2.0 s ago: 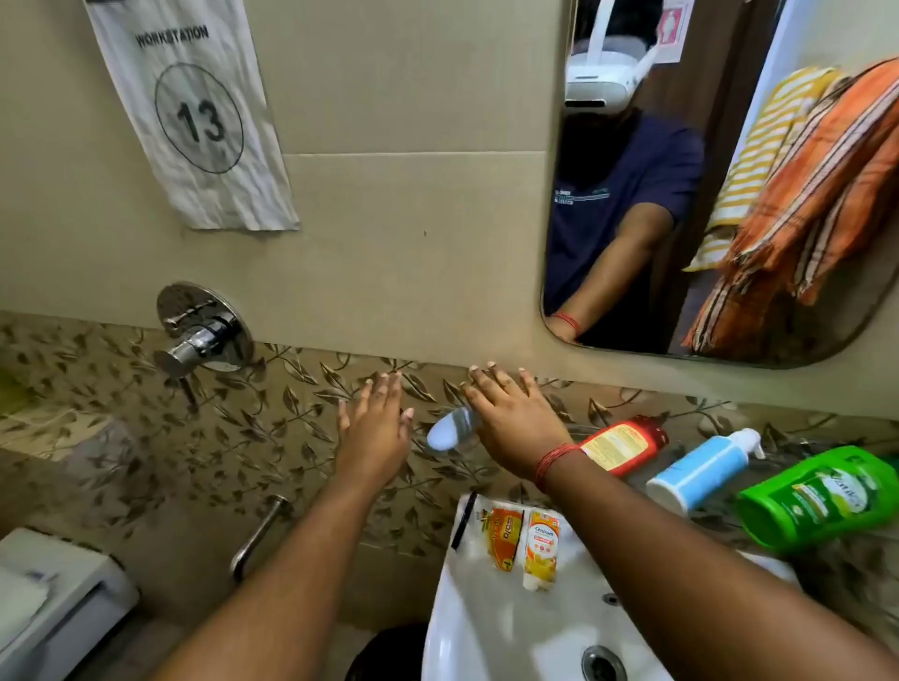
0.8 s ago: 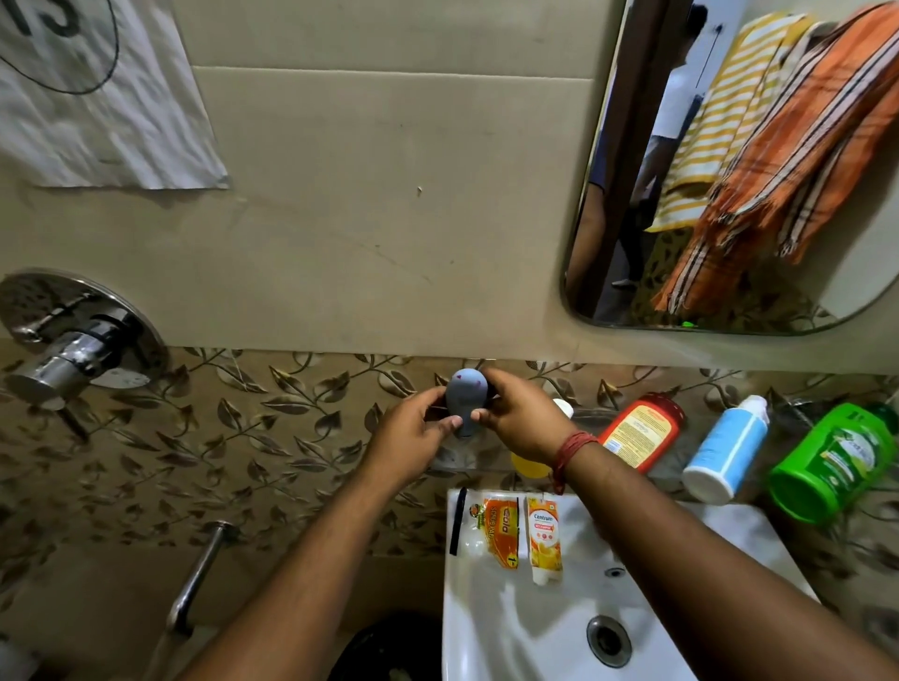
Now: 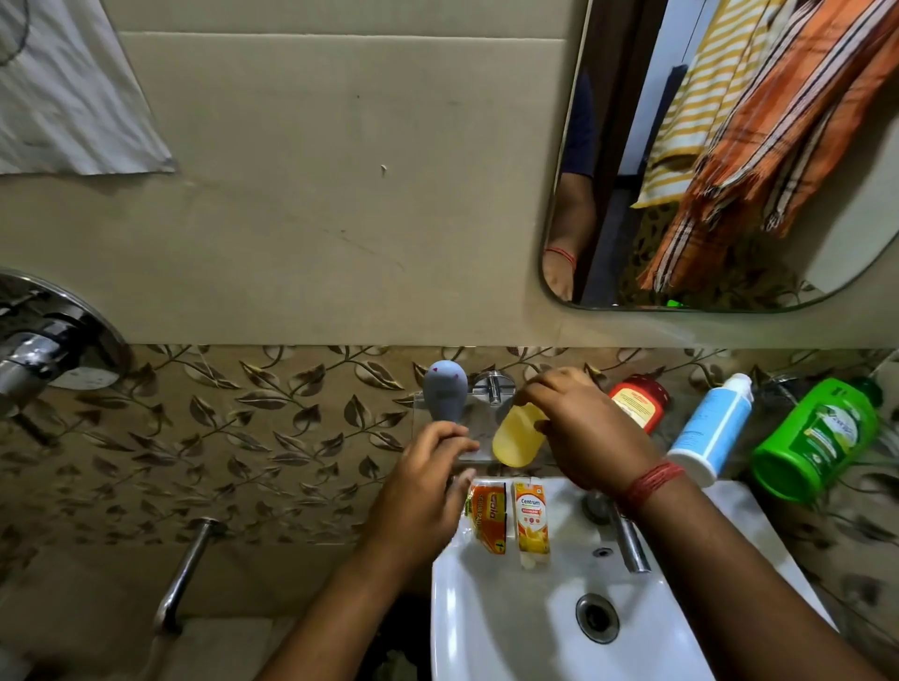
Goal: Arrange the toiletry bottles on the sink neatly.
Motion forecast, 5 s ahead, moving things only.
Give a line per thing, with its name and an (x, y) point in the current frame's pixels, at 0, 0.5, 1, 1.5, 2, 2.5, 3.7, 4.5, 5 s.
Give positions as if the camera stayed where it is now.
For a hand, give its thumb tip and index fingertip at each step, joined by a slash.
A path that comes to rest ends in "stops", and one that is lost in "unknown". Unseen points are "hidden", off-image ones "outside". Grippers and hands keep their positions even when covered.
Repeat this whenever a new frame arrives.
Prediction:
small yellow squeeze bottle: (520, 434) (519, 431) (529, 387) stops
red shampoo bottle: (634, 407) (634, 407) (634, 407) (634, 407) (634, 407) (634, 407) (637, 415) (633, 368) (629, 365)
left hand: (469, 469)/(476, 440) (505, 455)/(516, 411) (528, 431)/(510, 376) (528, 432)/(501, 374) (524, 436)/(502, 378) (528, 437)/(495, 383) (609, 477)/(617, 441) (614, 396)/(615, 366) (607, 396)/(608, 364)
right hand: (537, 421)/(512, 391) (524, 445)/(498, 407) (538, 382)/(532, 364) (535, 399)/(528, 357) (541, 403)/(527, 367) (563, 396)/(555, 345) (627, 465)/(663, 427) (649, 398)/(642, 368) (646, 397)/(644, 362)

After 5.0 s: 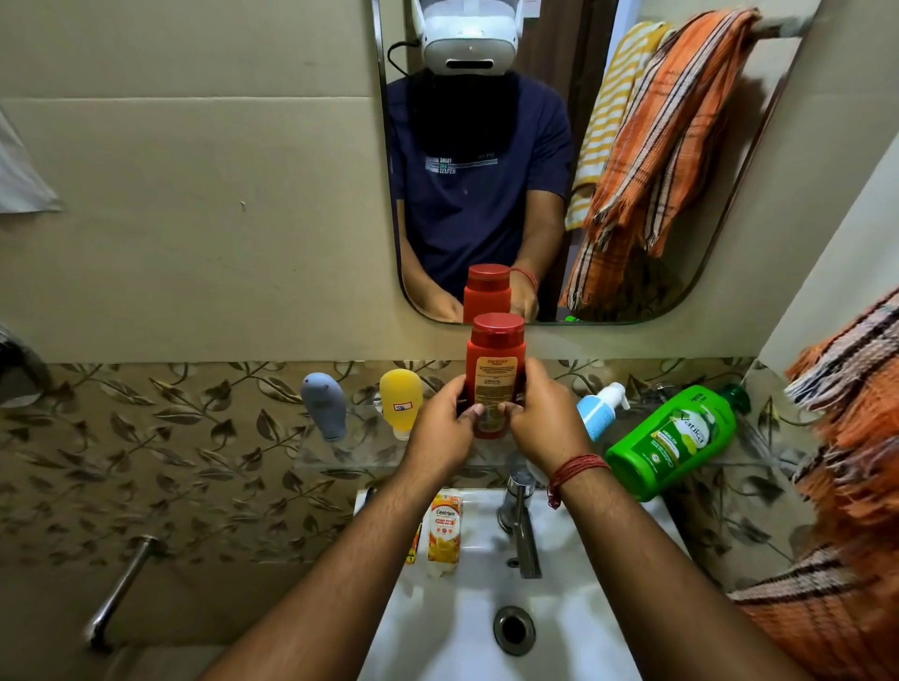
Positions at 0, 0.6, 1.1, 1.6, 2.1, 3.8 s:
light blue bottle with white pump: (597, 413) (575, 435) (566, 427) (587, 364) (574, 379) (584, 378)
left hand: (478, 405)/(483, 375) (532, 456)/(534, 443) (552, 447)/(547, 430) (581, 442)/(560, 369) (590, 437)/(561, 368) (659, 448)/(639, 430)
right hand: (509, 404)/(508, 372) (571, 465)/(580, 445) (562, 456)/(575, 461) (584, 417)/(601, 382) (582, 419)/(598, 385) (685, 432)/(704, 418)

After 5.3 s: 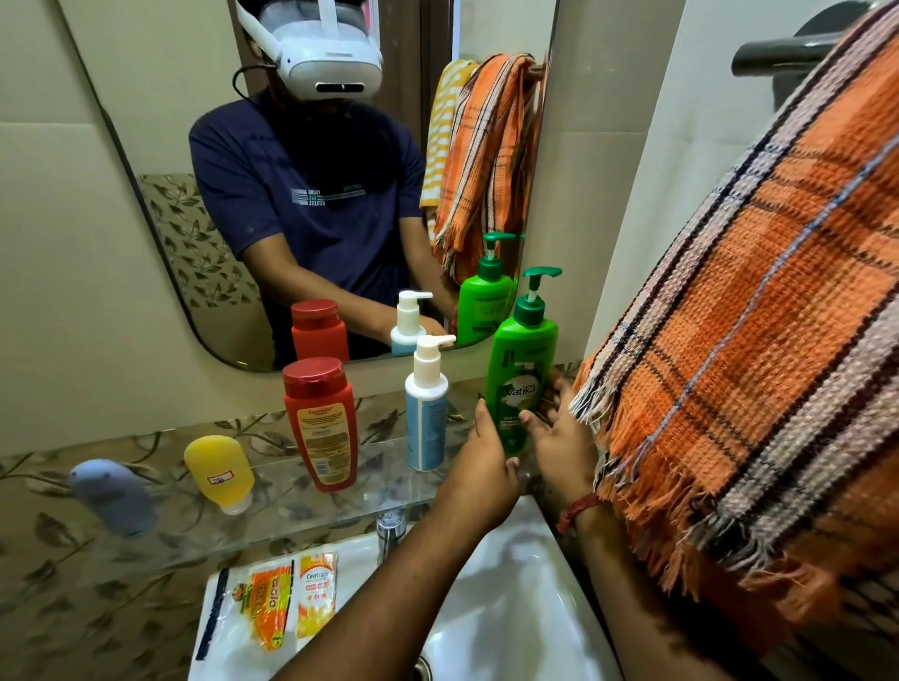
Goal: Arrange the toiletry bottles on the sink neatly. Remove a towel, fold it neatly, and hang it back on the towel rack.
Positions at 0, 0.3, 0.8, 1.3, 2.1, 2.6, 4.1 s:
orange plaid towel: (751, 337) (751, 337) (751, 337) (751, 337) (751, 337) (817, 352) outside
left hand: (514, 456)/(478, 389) (513, 455)/(482, 390) (500, 494)/(475, 433) (438, 620)/(423, 549) (521, 615)/(517, 494) (892, 265)/(861, 265) outside
right hand: (528, 416)/(550, 385) (529, 421)/(552, 394) (529, 454)/(550, 425) (465, 597)/(511, 539) (550, 617)/(556, 551) outside outside

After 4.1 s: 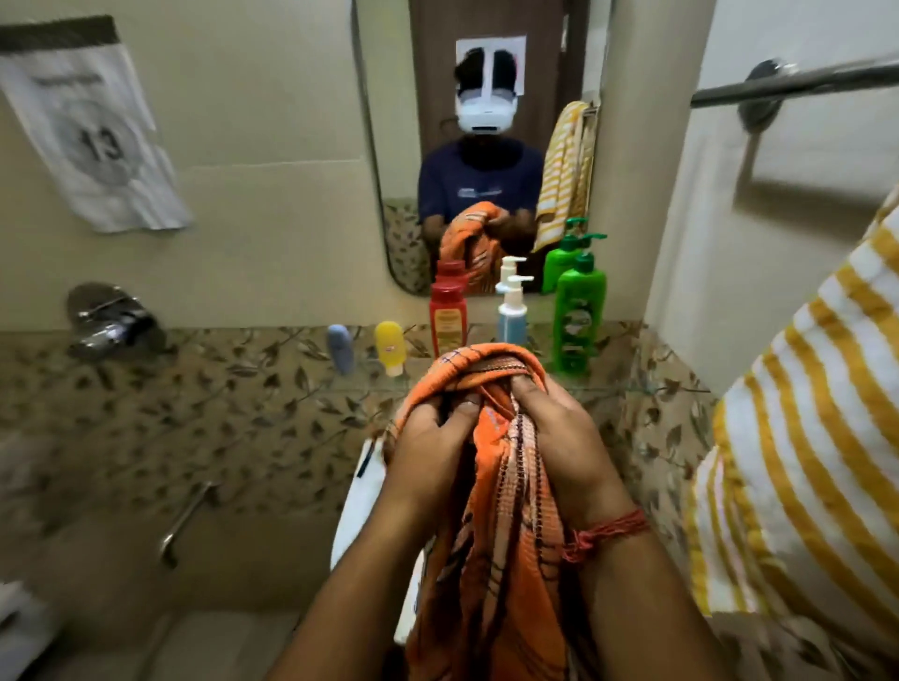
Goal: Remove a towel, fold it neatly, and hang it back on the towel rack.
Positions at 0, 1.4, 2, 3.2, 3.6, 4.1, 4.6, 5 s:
orange plaid towel: (492, 498) (481, 512) (492, 500) (490, 455) (462, 458) (437, 476) (433, 470) (436, 493)
left hand: (478, 394)/(489, 381) (361, 407)/(384, 419) (462, 379)/(462, 385) (388, 360)/(414, 356) (411, 341)/(406, 362) (392, 306)/(390, 296) (346, 262)/(361, 276) (438, 342)/(435, 349)
right hand: (512, 380)/(491, 372) (431, 350)/(430, 384) (510, 308)/(497, 323) (457, 282)/(442, 313) (470, 292)/(450, 312) (454, 330)/(441, 354) (451, 371)/(442, 387) (431, 330)/(417, 355)

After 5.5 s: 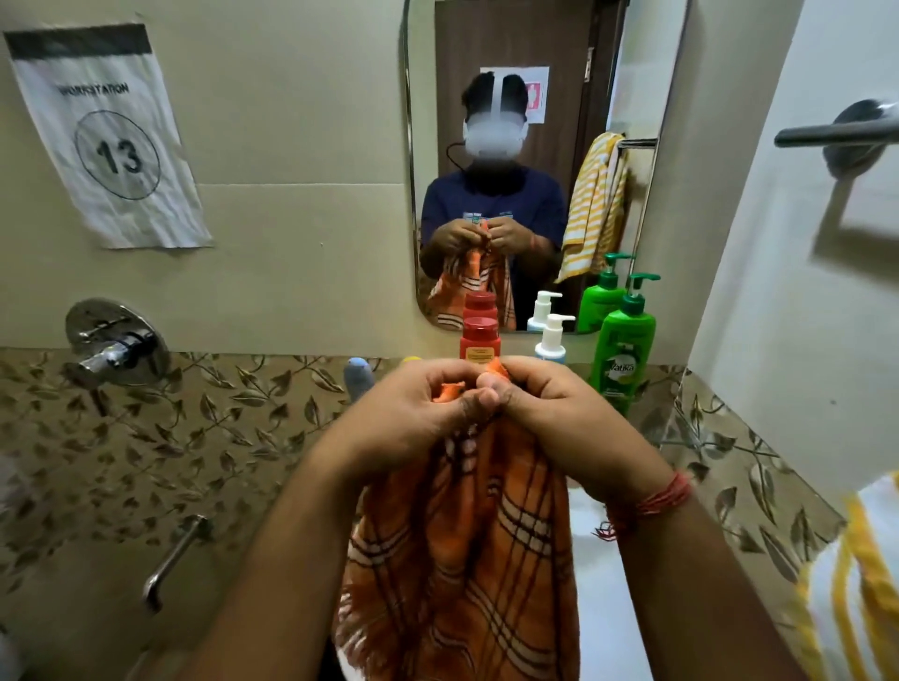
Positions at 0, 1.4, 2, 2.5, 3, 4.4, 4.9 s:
orange plaid towel: (464, 548) (474, 533) (484, 557) (497, 562) (499, 592) (490, 561) (485, 603)
left hand: (499, 391)/(513, 373) (369, 327)/(380, 348) (402, 365)/(402, 355) (452, 398)/(458, 366) (504, 413)/(513, 399) (475, 418)/(469, 421) (501, 448)/(497, 433)
right hand: (482, 374)/(466, 391) (550, 419)/(555, 444) (557, 414)/(564, 441) (546, 409)/(554, 433) (524, 422)/(536, 448) (570, 468)/(539, 411) (519, 470)/(497, 447)

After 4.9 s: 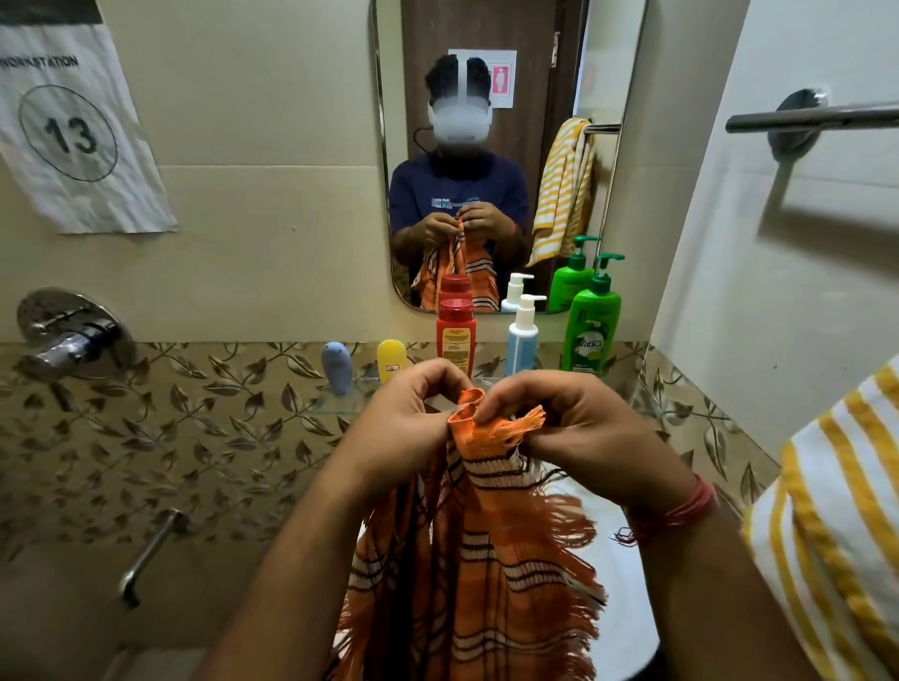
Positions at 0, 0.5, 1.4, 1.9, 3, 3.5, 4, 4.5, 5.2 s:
orange plaid towel: (471, 555) (449, 577) (458, 596) (473, 593) (444, 555) (452, 563) (471, 533) (471, 550) (470, 550)
left hand: (480, 416)/(477, 402) (486, 419)/(483, 407) (468, 415)/(477, 418) (517, 414)/(509, 413) (467, 387)/(464, 391) (469, 427)/(477, 401) (404, 386)/(414, 384) (460, 378)/(476, 380) (452, 378)/(469, 374)
right hand: (498, 433)/(477, 413) (468, 443)/(467, 430) (479, 387)/(475, 401) (503, 342)/(492, 360) (473, 408)/(473, 428) (486, 409)/(479, 432) (509, 397)/(511, 425) (472, 384)/(468, 398) (466, 380)/(470, 379)

